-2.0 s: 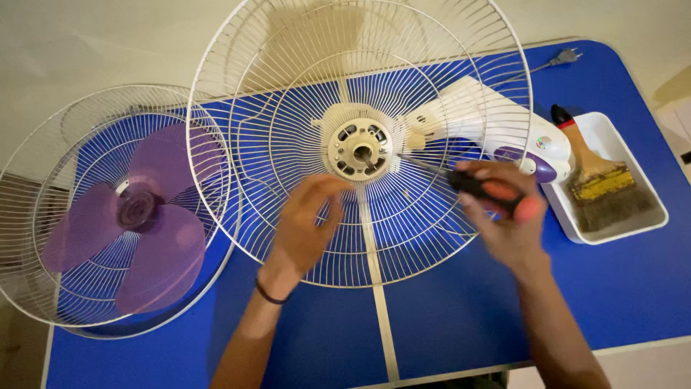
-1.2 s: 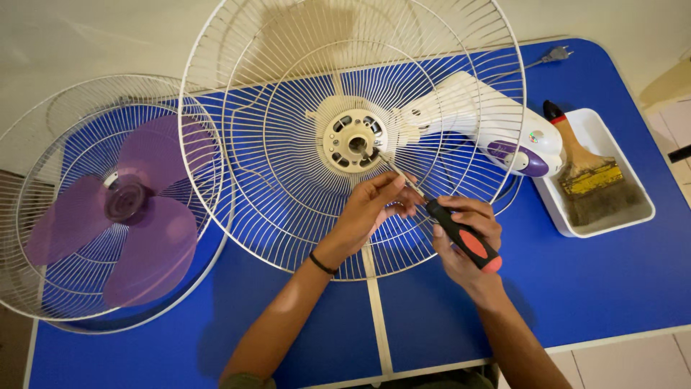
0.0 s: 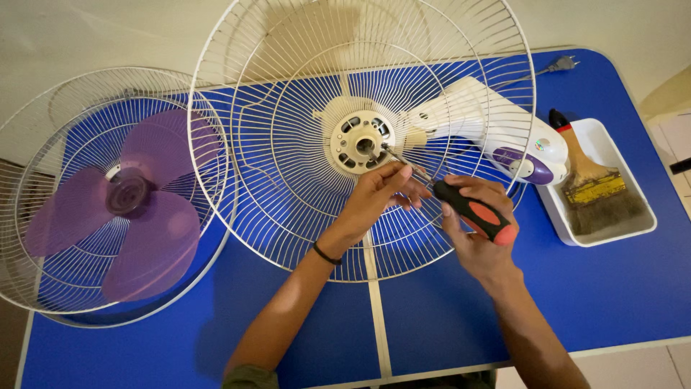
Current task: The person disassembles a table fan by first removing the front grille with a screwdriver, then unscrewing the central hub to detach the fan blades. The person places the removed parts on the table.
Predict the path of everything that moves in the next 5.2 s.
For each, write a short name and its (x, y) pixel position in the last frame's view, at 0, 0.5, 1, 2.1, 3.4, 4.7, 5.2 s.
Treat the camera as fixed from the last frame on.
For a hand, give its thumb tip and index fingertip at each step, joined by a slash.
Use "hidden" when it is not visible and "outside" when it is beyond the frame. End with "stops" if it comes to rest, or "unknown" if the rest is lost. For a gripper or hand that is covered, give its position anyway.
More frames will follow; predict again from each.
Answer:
black and red screwdriver: (448, 194) (456, 177) (450, 145) (427, 169) (408, 193) (411, 190) (412, 187)
left hand: (405, 169)/(419, 179) (376, 160)/(394, 156) (355, 155)/(358, 141) (354, 154)/(351, 145) (409, 232)/(435, 207) (398, 183)/(406, 169) (401, 182)/(408, 169)
right hand: (440, 207)/(466, 191) (449, 189)/(476, 169) (443, 154)/(455, 130) (414, 180)/(444, 154) (410, 208)/(423, 185) (407, 218)/(420, 185) (417, 229)/(437, 197)

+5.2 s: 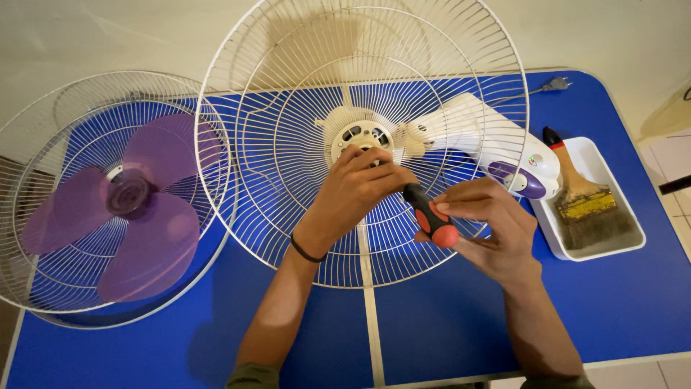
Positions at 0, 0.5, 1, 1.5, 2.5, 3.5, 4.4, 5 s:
left hand: (405, 192)/(413, 180) (407, 192)/(414, 180) (408, 191)/(414, 180) (392, 183)/(404, 174) (388, 180)/(400, 172) (397, 190)/(397, 177) (398, 184)/(394, 174) (396, 174)/(394, 165)
right hand: (421, 236)/(443, 207) (427, 235)/(442, 207) (434, 238)/(435, 209) (427, 241)/(426, 202) (427, 246)/(430, 210) (415, 252)/(432, 221) (416, 250)/(435, 217) (432, 243)/(444, 216)

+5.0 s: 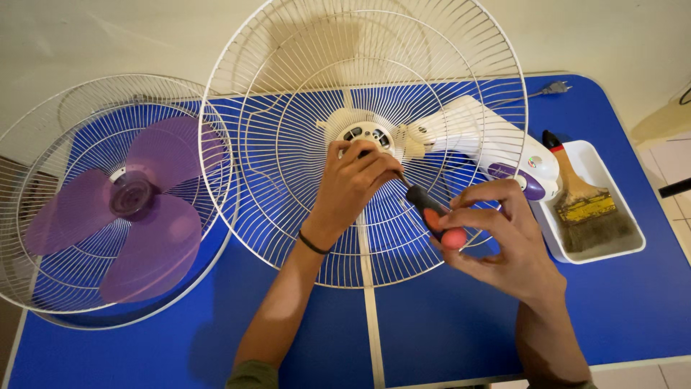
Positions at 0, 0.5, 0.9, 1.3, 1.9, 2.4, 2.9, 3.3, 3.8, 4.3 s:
black and red screwdriver: (419, 198) (419, 197) (421, 191) (421, 189) (422, 196) (428, 194) (429, 191) (427, 197) (432, 198) (438, 203)
left hand: (401, 177)/(399, 169) (405, 177)/(400, 172) (406, 187)/(412, 164) (408, 183)/(413, 171) (414, 189)/(407, 178) (407, 177)/(403, 167) (407, 175)/(400, 166) (407, 179)/(399, 168) (402, 172)/(401, 162) (403, 172)/(401, 167)
right hand: (436, 245)/(449, 218) (428, 247)/(455, 212) (446, 238)/(461, 211) (444, 237)/(454, 211) (439, 245)/(455, 216) (453, 242)/(467, 204) (445, 249)/(487, 204) (433, 236)/(474, 208) (453, 241)/(477, 203) (451, 244)/(481, 220)

